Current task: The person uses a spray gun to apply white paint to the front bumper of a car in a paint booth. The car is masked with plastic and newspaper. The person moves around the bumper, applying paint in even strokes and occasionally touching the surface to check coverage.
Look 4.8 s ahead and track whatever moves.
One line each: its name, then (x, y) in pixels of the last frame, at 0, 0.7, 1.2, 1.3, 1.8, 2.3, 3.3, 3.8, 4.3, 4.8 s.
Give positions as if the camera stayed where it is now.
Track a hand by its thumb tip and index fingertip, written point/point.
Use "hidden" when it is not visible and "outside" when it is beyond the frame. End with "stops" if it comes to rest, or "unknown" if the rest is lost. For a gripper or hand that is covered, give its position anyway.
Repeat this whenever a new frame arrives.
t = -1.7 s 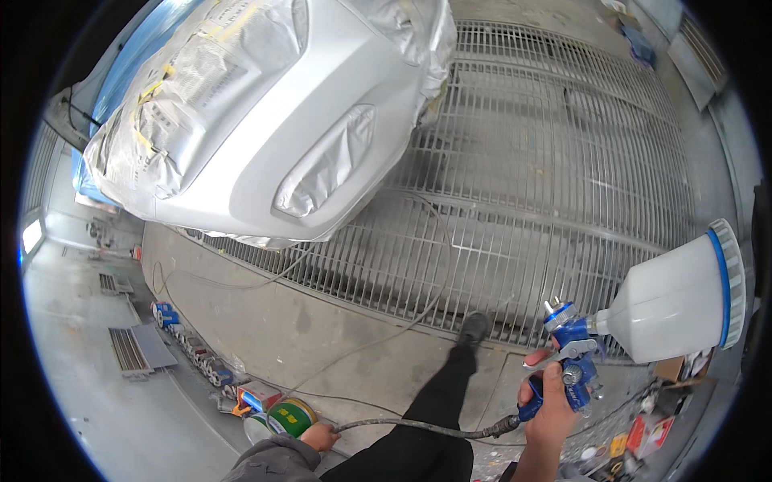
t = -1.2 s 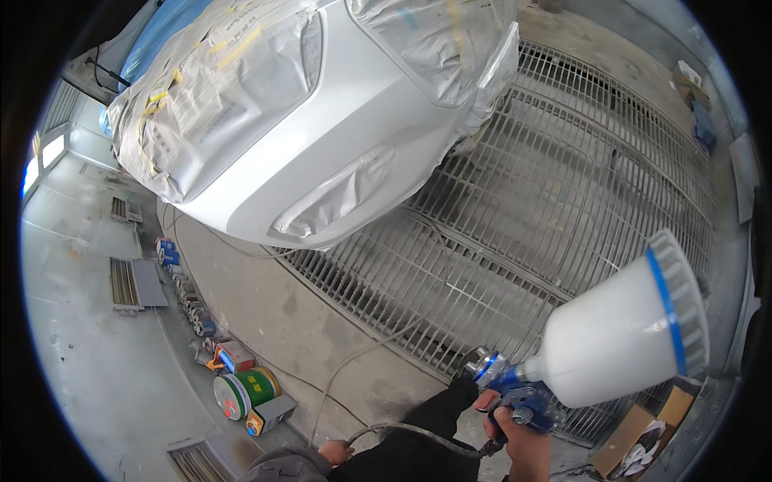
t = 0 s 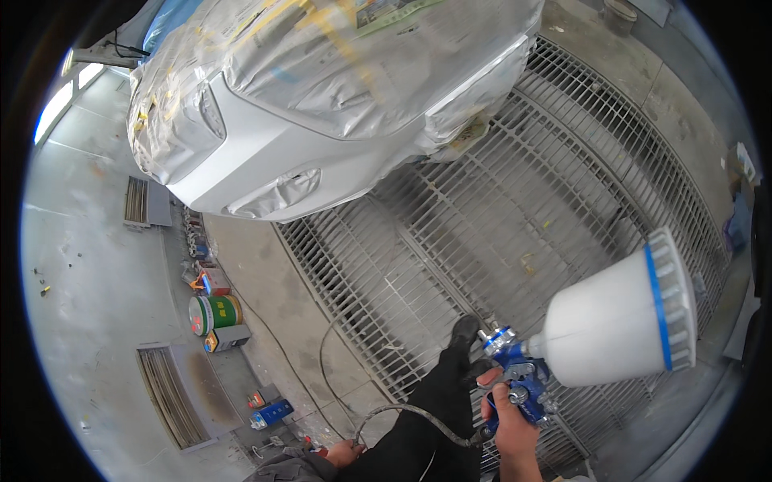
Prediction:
blue spray gun with white paint cup: (564, 343) (680, 227) (719, 168) (724, 153) (707, 97) (689, 42) outside outside outside outside
dark air hose: (408, 407) (494, 372) (574, 310) (584, 300) (633, 244) (652, 202) (656, 106) (647, 85) (613, 63) (571, 52)
left hand: (366, 447)/(354, 450) (456, 413)/(441, 421) (560, 352)/(547, 369) (573, 340)/(560, 359) (632, 272)/(624, 291) (665, 226)/(660, 245) (680, 125)/(683, 140) (674, 98)/(680, 112) (634, 78)/(634, 82) (593, 70)/(594, 81)
right hand: (496, 383)/(489, 380) (649, 261)/(644, 262) (708, 182)/(702, 184) (714, 166)/(708, 168) (702, 105)/(699, 109) (688, 50)/(686, 53) outside outside outside outside

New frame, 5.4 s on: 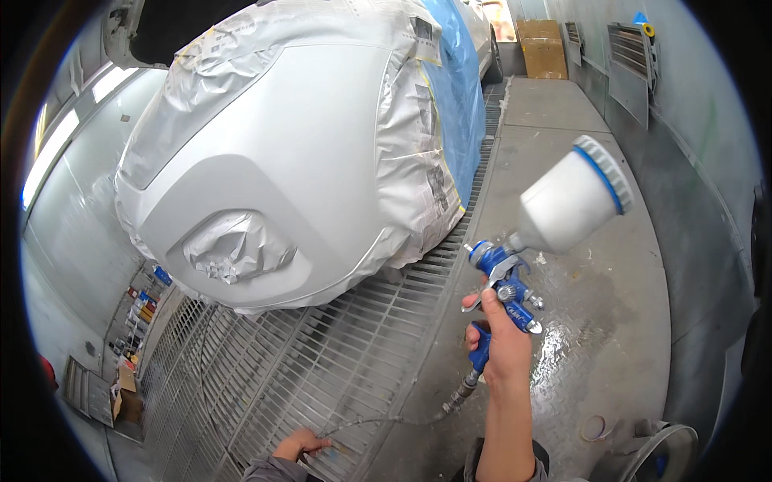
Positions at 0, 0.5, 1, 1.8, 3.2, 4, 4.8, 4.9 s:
blue spray gun with white paint cup: (533, 234) (489, 240) (496, 238) (455, 262) (376, 336) (335, 369) (303, 384) (312, 383)
dark air hose: (381, 419) (375, 432) (375, 434) (392, 436) (373, 439) (346, 437) (352, 419) (356, 418)
left hand: (331, 443)/(316, 450) (334, 448)/(315, 456) (333, 453)/(314, 464) (335, 451)/(320, 451) (330, 449)/(324, 446) (317, 455)/(320, 453) (328, 454)/(322, 452) (330, 454)/(324, 451)
right hand: (489, 291)/(484, 281) (471, 298)/(466, 302) (479, 291)/(472, 290) (438, 317)/(435, 328) (362, 378)/(364, 376) (324, 394)/(328, 391) (283, 395)/(297, 383) (289, 392)/(304, 381)

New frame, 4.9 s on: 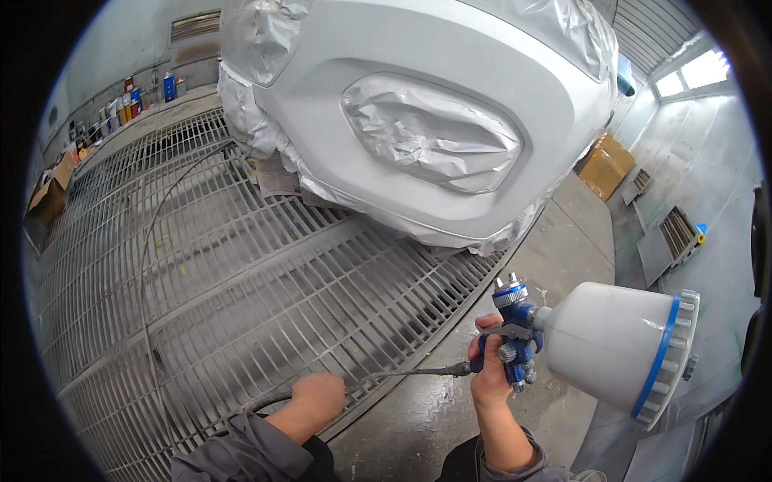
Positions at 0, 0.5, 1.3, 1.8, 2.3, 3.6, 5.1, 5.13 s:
blue spray gun with white paint cup: (567, 331) (604, 339) (686, 260) (707, 124) outside (695, 94) (401, 92) (384, 106)
dark air hose: (398, 374) (416, 375) (444, 368) (502, 366) (503, 345) (550, 365) (427, 356) (427, 356)
left hand: (344, 405)/(329, 398) (346, 401)/(337, 396) (375, 390)/(356, 383) (428, 396)/(405, 393) (433, 391)/(407, 392) (462, 394)/(435, 392) (389, 382)/(374, 379) (389, 383)/(374, 380)
right hand: (492, 334)/(486, 325) (540, 341)/(531, 331) (639, 284)/(631, 277) (684, 182)/(673, 183) (613, 47)/(599, 52) (689, 156)/(683, 165) (400, 188)/(408, 157) (392, 195)/(399, 163)

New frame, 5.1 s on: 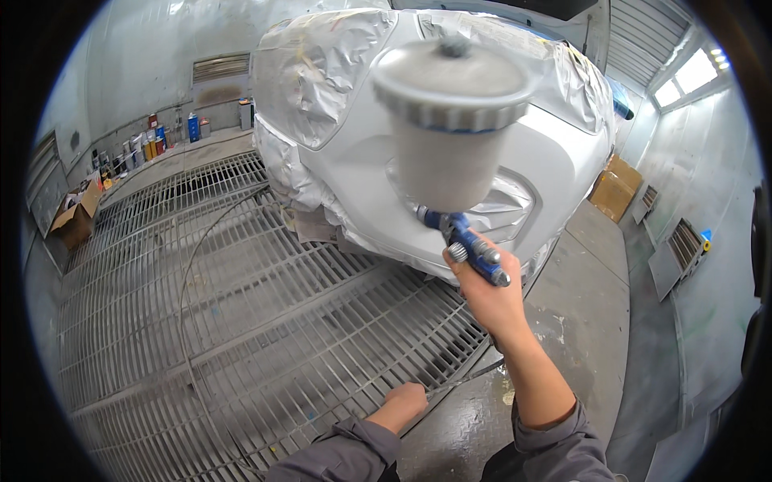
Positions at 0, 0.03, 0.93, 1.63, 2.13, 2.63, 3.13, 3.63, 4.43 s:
blue spray gun with white paint cup: (449, 183) (437, 193) (566, 326) (573, 333) (582, 328) (609, 339) (602, 333) (593, 326) (588, 320)
dark air hose: (461, 381) (461, 381) (436, 427) (427, 419) (416, 403) (402, 380) (399, 387) (404, 398) (412, 406)
left hand: (428, 405)/(414, 403) (428, 406)/(414, 404) (401, 417)/(389, 406) (386, 410)/(373, 397) (381, 407)/(367, 407) (364, 396)/(352, 401) (368, 404)/(352, 407) (372, 408)/(358, 410) (379, 409)/(366, 411)
right hand: (452, 255)/(455, 231) (446, 260)/(449, 235) (534, 359)/(528, 363) (544, 358)/(538, 363) (558, 347)/(549, 349) (585, 345)/(577, 340) (580, 345)/(573, 345) (574, 346)/(565, 349) (567, 348)/(559, 354)

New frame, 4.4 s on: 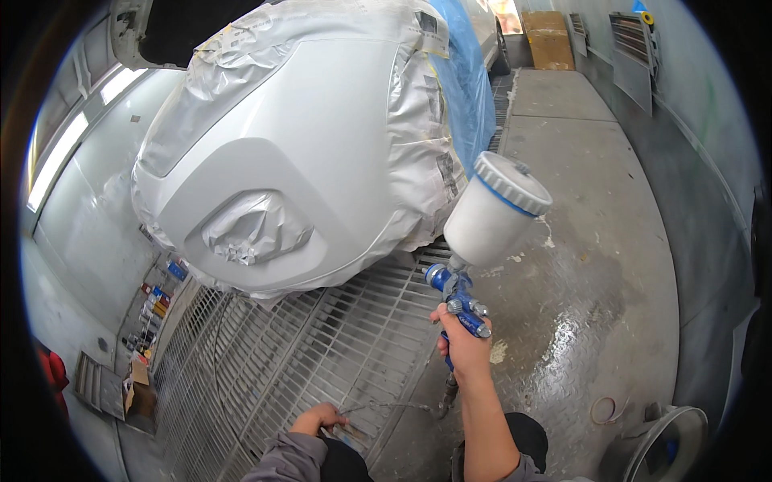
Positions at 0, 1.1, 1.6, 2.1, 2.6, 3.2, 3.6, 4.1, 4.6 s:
blue spray gun with white paint cup: (468, 247) (500, 256) (482, 264) (453, 270) (442, 257) (427, 262) (422, 263) (432, 260) (456, 255)
dark air hose: (388, 405) (384, 380) (387, 379) (392, 384) (396, 395) (403, 407) (402, 407) (403, 407) (400, 402)
left hand: (351, 420)/(343, 425) (352, 410)/(345, 420) (357, 410)/(348, 419) (360, 411)/(351, 420) (361, 412)/(352, 420) (365, 419)/(352, 423) (364, 419)/(353, 423) (362, 417)/(353, 419) (361, 416)/(349, 410)
right hand: (443, 306)/(440, 316) (445, 310)/(442, 292) (428, 321)/(426, 319) (416, 325)/(414, 328) (418, 317)/(416, 326) (416, 323)/(419, 333) (412, 325)/(416, 334) (418, 321)/(419, 330) (430, 312)/(430, 319)

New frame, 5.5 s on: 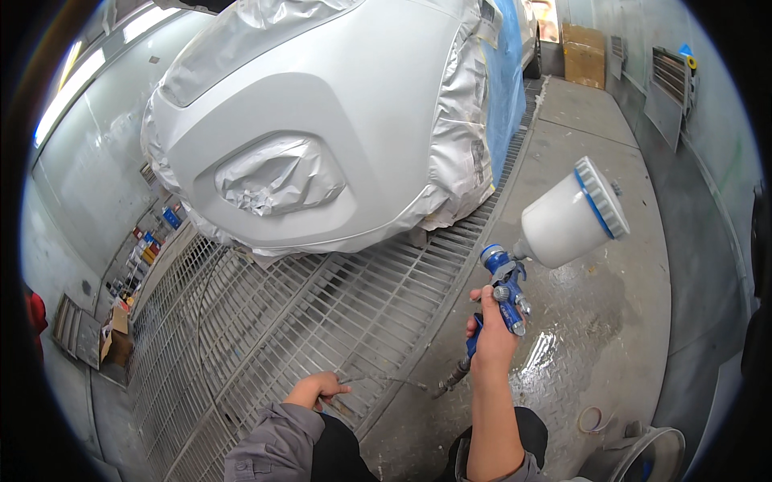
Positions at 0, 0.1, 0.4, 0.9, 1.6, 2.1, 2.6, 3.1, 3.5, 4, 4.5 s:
blue spray gun with white paint cup: (537, 243) (530, 241) (523, 240) (518, 240) (504, 241) (479, 240) (434, 256) (390, 279) (323, 276) (252, 246) (267, 264)
dark air hose: (392, 381) (391, 382) (390, 382) (388, 383) (391, 385) (391, 392) (368, 415) (311, 389) (273, 387) (244, 370) (252, 373)
left hand: (352, 388)/(336, 390) (353, 389)/(336, 390) (352, 390)/(336, 389) (352, 390)/(336, 391) (352, 392)/(337, 385) (354, 391)/(344, 381) (435, 430)/(427, 406) (415, 412)/(435, 405) (363, 401)/(389, 392) (300, 363)/(318, 355) (314, 372)/(342, 363)
right hand: (489, 287)/(481, 293) (488, 289)/(482, 294) (482, 288)/(476, 297) (480, 289)/(475, 299) (470, 292)/(465, 303) (445, 298)/(441, 309) (409, 312)/(408, 320) (358, 327)/(357, 329) (311, 316)/(314, 320) (252, 295)/(263, 288) (264, 307)/(268, 306)

